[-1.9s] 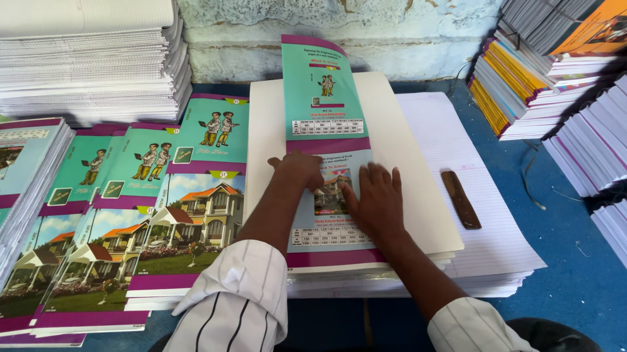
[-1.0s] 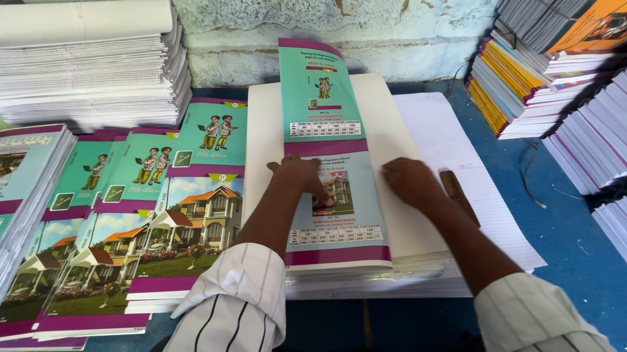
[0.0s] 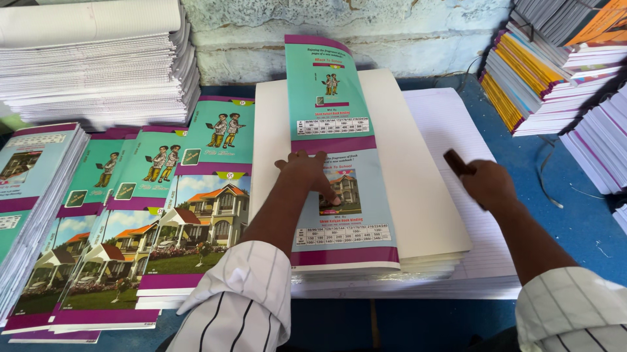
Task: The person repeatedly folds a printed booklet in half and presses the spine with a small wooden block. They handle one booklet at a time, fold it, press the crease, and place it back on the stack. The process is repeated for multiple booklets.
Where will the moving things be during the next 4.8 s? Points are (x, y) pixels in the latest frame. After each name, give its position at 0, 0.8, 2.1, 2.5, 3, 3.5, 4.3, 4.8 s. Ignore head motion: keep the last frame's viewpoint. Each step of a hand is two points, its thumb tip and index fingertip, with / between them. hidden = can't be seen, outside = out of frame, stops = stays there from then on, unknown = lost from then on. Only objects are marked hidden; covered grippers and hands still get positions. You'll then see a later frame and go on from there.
small dark wooden block: (464, 173) (374, 139) (378, 165) (382, 177) (388, 194) (388, 193) (384, 179) (392, 198)
right hand: (463, 178)/(467, 172) (388, 144)/(378, 139) (393, 167)/(384, 163) (396, 180)/(387, 175) (401, 197)/(391, 193) (403, 194)/(390, 186) (398, 182)/(387, 176) (405, 200)/(395, 193)

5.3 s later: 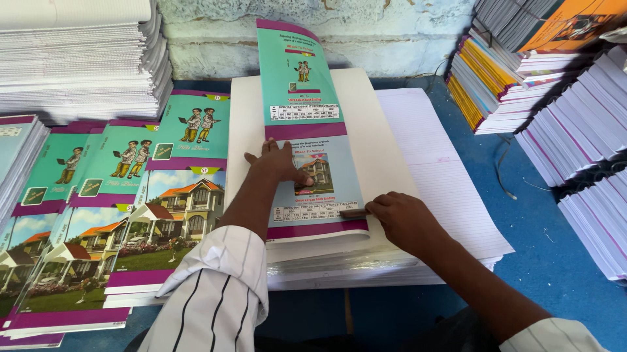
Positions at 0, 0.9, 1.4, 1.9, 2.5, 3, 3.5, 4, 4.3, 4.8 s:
small dark wooden block: (365, 212) (365, 212) (367, 221) (369, 232) (372, 236) (367, 219) (358, 195) (358, 192) stops
left hand: (311, 187)/(285, 142) (328, 210)/(311, 167) (326, 222)/(306, 165) (327, 221)/(308, 165) (326, 221)/(307, 165) (327, 222)/(307, 166) (324, 233)/(305, 172) (326, 239)/(308, 178) (329, 234)/(308, 179) (325, 211)/(308, 176)
right hand: (379, 216)/(370, 207) (377, 215)/(369, 207) (380, 224)/(370, 215) (384, 234)/(373, 224) (386, 237)/(374, 227) (379, 223)/(363, 205) (364, 200)/(353, 181) (364, 196)/(355, 180) stops

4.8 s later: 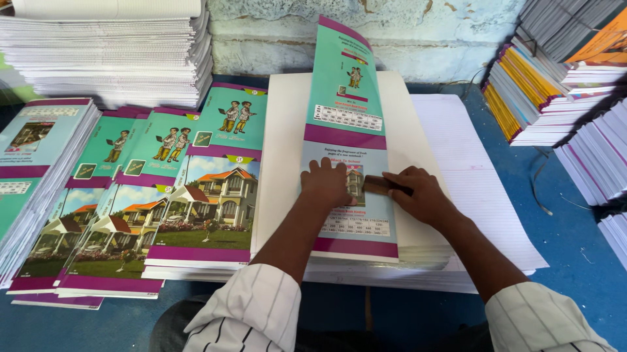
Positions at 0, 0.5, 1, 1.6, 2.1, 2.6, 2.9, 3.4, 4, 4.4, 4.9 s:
teal and purple printed booklet: (348, 145) (345, 150) (347, 154) (346, 160) (344, 159) (346, 160) stops
small dark wooden block: (389, 187) (387, 176) (388, 164) (382, 146) (378, 133) (379, 127) (378, 132) (380, 139) (381, 141) (380, 137) (379, 124)
left hand: (354, 207)/(339, 172) (351, 213)/(340, 164) (349, 217)/(341, 170) (348, 225)/(344, 171) (348, 224)/(344, 171) (355, 205)/(344, 170) (353, 194)/(341, 159) (350, 195)/(340, 150) (352, 198)/(340, 159) stops
right hand: (392, 193)/(385, 176) (393, 181)/(383, 164) (391, 169)/(384, 152) (387, 152)/(380, 137) (382, 136)/(376, 123) (379, 130)/(377, 116) (380, 135)/(376, 120) (382, 144)/(377, 129) (387, 146)/(377, 131) (385, 140)/(379, 126) (383, 128)/(380, 114)

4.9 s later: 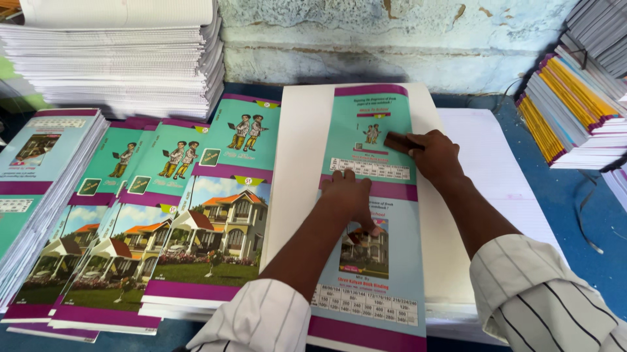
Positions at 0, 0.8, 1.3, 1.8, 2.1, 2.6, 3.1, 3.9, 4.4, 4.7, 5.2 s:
small dark wooden block: (408, 147) (410, 127) (415, 119) (419, 114) (418, 116) (424, 129) (434, 144) (490, 207) (490, 228) (492, 230) (498, 234)
right hand: (411, 152)/(409, 135) (410, 133)/(415, 115) (413, 125)/(421, 111) (415, 119)/(420, 112) (414, 120)/(420, 111) (420, 132)/(427, 123) (431, 150)/(438, 133) (493, 209)/(498, 190) (490, 226)/(494, 214) (469, 210)/(477, 197) (445, 208)/(440, 208)

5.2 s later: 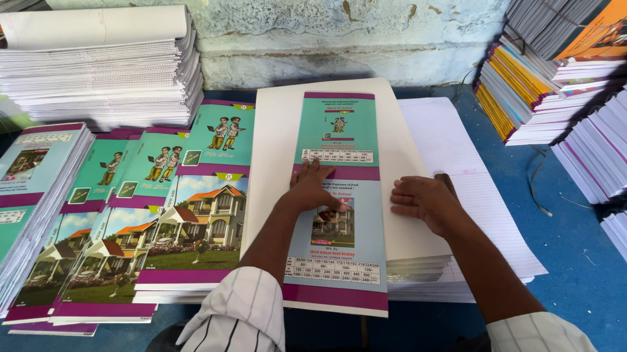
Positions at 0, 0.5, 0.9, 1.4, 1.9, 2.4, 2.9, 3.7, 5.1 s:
teal and purple printed booklet: (337, 180) (338, 179) (340, 173) (333, 169) (320, 161) (285, 155) (254, 159) (235, 169) (208, 183)
left hand: (343, 214)/(332, 166) (348, 203)/(332, 166) (371, 194)/(348, 168) (387, 192)/(358, 154) (361, 168)/(343, 145) (298, 140)/(288, 127) (244, 138)/(247, 133) (196, 151)/(200, 140) (168, 196)/(161, 179)
right hand: (402, 181)/(402, 184) (394, 181)/(385, 187) (405, 169)/(389, 177) (417, 158)/(385, 168) (404, 168)/(387, 179) (402, 170)/(388, 181) (402, 170)/(389, 184) stops

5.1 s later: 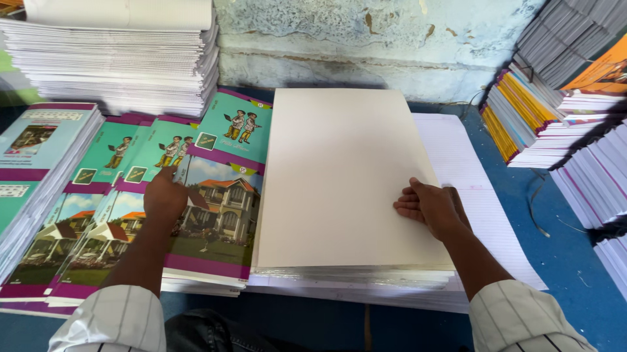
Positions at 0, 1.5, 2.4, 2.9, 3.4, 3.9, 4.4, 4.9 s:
left hand: (181, 186)/(174, 168) (294, 205)/(274, 187) stops
right hand: (416, 180)/(406, 195) (420, 189)/(407, 191) (435, 201)/(446, 197) (430, 204)/(449, 193) (433, 202)/(451, 189) stops

